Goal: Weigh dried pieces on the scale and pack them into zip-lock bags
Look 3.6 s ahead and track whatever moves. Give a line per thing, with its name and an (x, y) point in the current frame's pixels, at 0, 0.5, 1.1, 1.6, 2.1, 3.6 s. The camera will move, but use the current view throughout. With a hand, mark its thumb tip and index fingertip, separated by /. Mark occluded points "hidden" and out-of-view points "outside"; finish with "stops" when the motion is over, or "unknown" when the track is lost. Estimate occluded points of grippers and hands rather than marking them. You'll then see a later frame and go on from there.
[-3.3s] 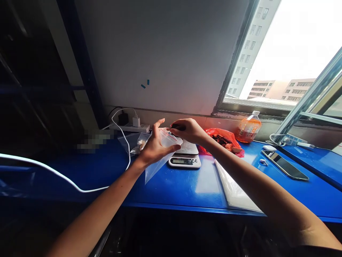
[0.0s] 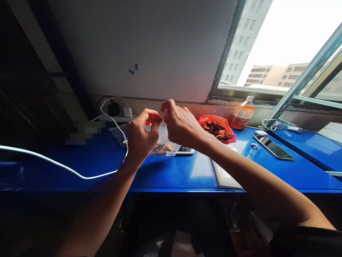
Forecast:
clear zip-lock bag: (164, 140) (155, 132) (137, 129) (141, 137) (140, 138) (142, 140)
handful of brown dried pieces: (162, 149) (151, 147) (131, 137) hidden hidden hidden
left hand: (160, 119)/(160, 119) (130, 111)/(126, 110) (132, 109)/(125, 101) (152, 127)/(150, 128) (150, 128)/(149, 128) (151, 131)/(149, 129)
right hand: (172, 123)/(162, 114) (198, 123)/(191, 115) (228, 132)/(226, 133) (221, 136)/(221, 135) (217, 132)/(214, 130) (179, 133)/(180, 133)

